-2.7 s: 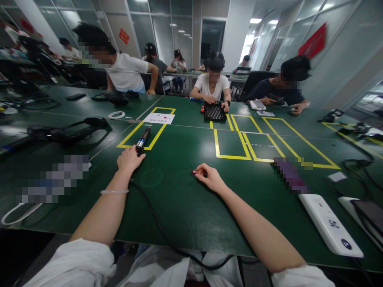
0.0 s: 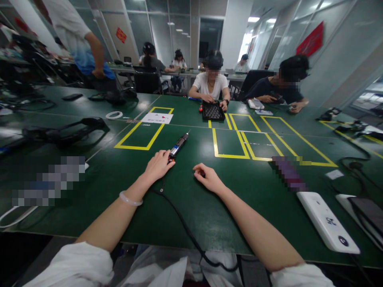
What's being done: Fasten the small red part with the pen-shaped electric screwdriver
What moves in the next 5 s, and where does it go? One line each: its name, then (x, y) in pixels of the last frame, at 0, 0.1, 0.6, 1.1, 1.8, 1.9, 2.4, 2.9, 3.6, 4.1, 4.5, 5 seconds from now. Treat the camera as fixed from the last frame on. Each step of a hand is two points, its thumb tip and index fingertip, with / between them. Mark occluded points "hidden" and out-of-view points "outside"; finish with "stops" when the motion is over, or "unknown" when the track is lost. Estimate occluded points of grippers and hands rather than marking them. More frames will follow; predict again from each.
pen-shaped electric screwdriver: (177, 148) (168, 146) (143, 141) (145, 140) (143, 142) (143, 142) (143, 142) (143, 142) (143, 142) (143, 142) (144, 141) (154, 145)
small red part: hidden hidden hidden (149, 147) (191, 173) stops
left hand: (174, 162)/(171, 152) (167, 158)/(163, 149) (143, 152)/(138, 146) (151, 150)/(150, 150) (191, 176)/(195, 166) (191, 176)/(196, 167) (190, 176)/(195, 167) (190, 176)/(192, 173) (192, 175)/(192, 172) (176, 160)/(176, 155) (145, 153)/(138, 148) (157, 158)/(151, 150)

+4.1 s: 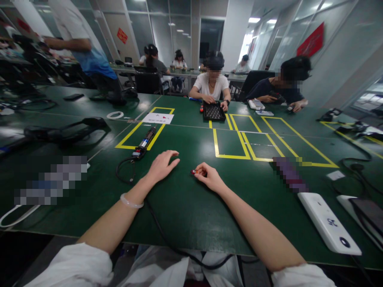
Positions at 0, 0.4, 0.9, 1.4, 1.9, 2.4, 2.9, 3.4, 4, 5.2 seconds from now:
pen-shaped electric screwdriver: (145, 142) (145, 142) (155, 145) (189, 157) (196, 162) (197, 161) (181, 149) (145, 141) (141, 141) (140, 143)
left hand: (177, 160)/(177, 155) (146, 153)/(139, 148) (158, 158)/(152, 150) (186, 175)/(185, 161) (193, 182)/(194, 166) (194, 177)/(194, 164) (179, 164)/(176, 153) (148, 152)/(141, 148) (143, 155)/(138, 151) (192, 179)/(197, 166)

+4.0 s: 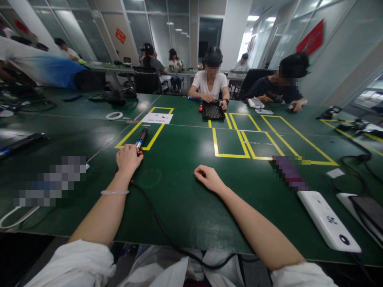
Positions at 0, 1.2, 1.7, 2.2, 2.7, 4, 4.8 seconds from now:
pen-shaped electric screwdriver: (140, 141) (139, 143) (139, 143) (139, 143) (139, 143) (174, 150) (196, 160)
left hand: (142, 155)/(137, 151) (191, 179)/(196, 166) (191, 175)/(192, 173) (191, 175)/(193, 172) (172, 158)/(173, 153) (174, 165)/(171, 154) (191, 179)/(193, 162)

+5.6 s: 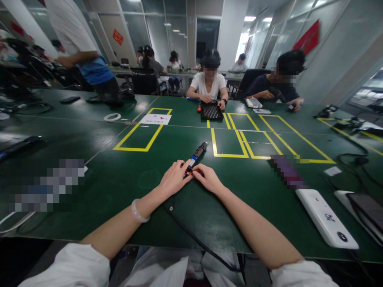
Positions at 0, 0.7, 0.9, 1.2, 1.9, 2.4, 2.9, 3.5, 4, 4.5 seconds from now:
pen-shaped electric screwdriver: (194, 159) (149, 144) (138, 142) (135, 143) stops
small red part: hidden hidden hidden hidden (177, 160) (191, 176) (190, 172) stops
left hand: (191, 175)/(191, 161) (152, 155)/(146, 148) (142, 153)/(135, 148) (138, 155)/(132, 148) (176, 163)/(178, 158) (189, 175)/(194, 165) (190, 176)/(191, 172) (191, 175)/(192, 172) (188, 171)/(190, 171) (140, 156)/(129, 148)

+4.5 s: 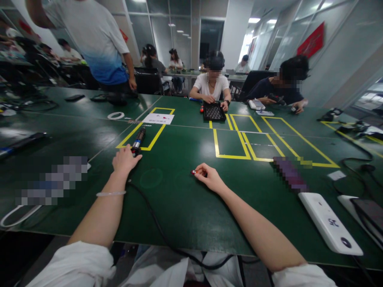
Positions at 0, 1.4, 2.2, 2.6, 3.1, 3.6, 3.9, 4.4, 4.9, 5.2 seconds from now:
pen-shaped electric screwdriver: (138, 143) (194, 160) (196, 161) (197, 161) (183, 150) (142, 142) (139, 141) (140, 139) (137, 143) (137, 143)
small red part: (193, 172) (192, 174) (192, 175) hidden hidden hidden hidden (143, 147) (191, 174) (192, 176)
left hand: (143, 154)/(132, 146) (188, 179)/(190, 164) (191, 181)/(193, 164) (193, 177)/(193, 163) (178, 166)/(176, 153) (143, 153)/(136, 147) (140, 153)/(134, 146) (146, 149)/(145, 148) (191, 174)/(196, 163) (192, 174)/(198, 164)

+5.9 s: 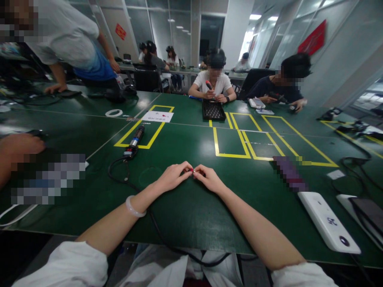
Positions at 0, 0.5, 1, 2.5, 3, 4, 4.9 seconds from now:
pen-shaped electric screwdriver: (135, 142) (135, 142) (135, 142) (195, 159) (196, 160) (163, 143) (139, 140)
small red part: (193, 171) (193, 171) (193, 170) (193, 173) (191, 173) hidden (136, 151)
left hand: (192, 173)/(193, 172) (192, 173)/(193, 171) (152, 151)/(147, 143) (189, 178)/(192, 162) (192, 178)/(194, 162) (161, 154)/(154, 147) (140, 154)/(134, 150)

